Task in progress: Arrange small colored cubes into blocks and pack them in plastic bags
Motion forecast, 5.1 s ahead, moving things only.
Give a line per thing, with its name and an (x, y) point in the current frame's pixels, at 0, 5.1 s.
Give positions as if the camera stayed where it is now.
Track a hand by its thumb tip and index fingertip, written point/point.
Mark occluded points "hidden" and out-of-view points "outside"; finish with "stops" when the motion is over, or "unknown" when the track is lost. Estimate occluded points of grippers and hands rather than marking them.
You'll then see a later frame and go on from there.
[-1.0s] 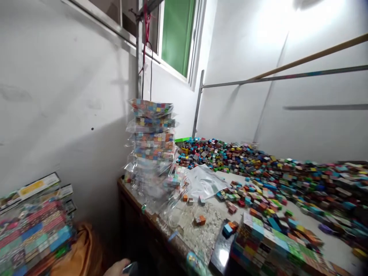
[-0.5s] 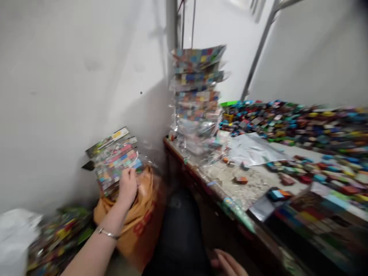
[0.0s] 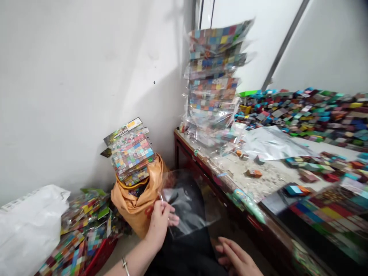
clear empty plastic bag: (187, 203) (233, 229)
left hand: (172, 200)/(168, 203) (240, 237)/(237, 249)
right hand: (221, 241)/(217, 238) (250, 248)/(244, 256)

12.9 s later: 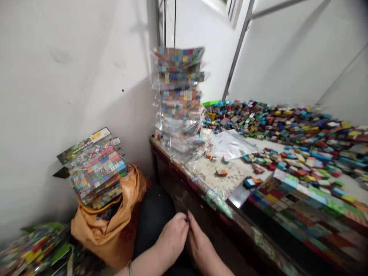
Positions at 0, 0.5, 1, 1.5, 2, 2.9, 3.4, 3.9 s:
clear empty plastic bag: (187, 219) (198, 229) (204, 238) (196, 210) (213, 193) (229, 207) (222, 204) (221, 204)
left hand: (186, 226)/(192, 231) (194, 250)/(196, 262) (202, 265)/(203, 274) (168, 194)/(167, 185) (169, 184)/(174, 179) (187, 201)/(182, 189) (175, 192)/(164, 178) (217, 226)/(214, 206)
right hand: (187, 229)/(186, 212) (198, 213)/(195, 203) (204, 204)/(196, 199) (210, 189)/(184, 188) (228, 177)/(195, 176) (234, 173)/(212, 166) (229, 176)/(198, 171) (215, 177)/(208, 172)

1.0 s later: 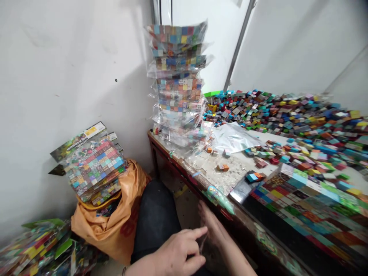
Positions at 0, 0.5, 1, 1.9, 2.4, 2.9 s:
clear empty plastic bag: (204, 234) (196, 207) (215, 191) (232, 207) (224, 202) (223, 201)
left hand: (203, 263)/(204, 272) (167, 191)/(166, 181) (167, 182)/(173, 175) (187, 199)/(182, 186) (174, 189)/(163, 175) (218, 224)/(216, 203)
right hand: (204, 199)/(196, 194) (212, 186)/(184, 185) (232, 175)/(196, 174) (238, 171)/(214, 162) (233, 174)/(199, 168) (216, 174)/(209, 168)

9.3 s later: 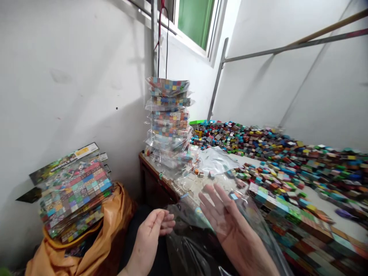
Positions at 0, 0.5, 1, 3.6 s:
clear empty plastic bag: (224, 234) (243, 258) (225, 257) hidden
left hand: (164, 212)/(171, 215) (170, 211)/(175, 215) (168, 205)/(173, 208) unknown
right hand: (234, 202)/(219, 186) (268, 202)/(249, 182) (204, 215)/(182, 213) unknown

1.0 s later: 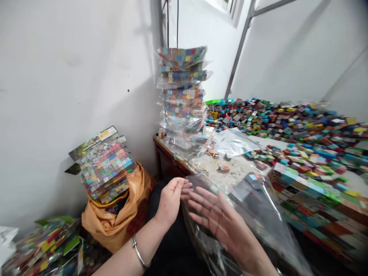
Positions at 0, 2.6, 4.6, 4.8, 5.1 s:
clear empty plastic bag: (241, 226) hidden outside outside outside

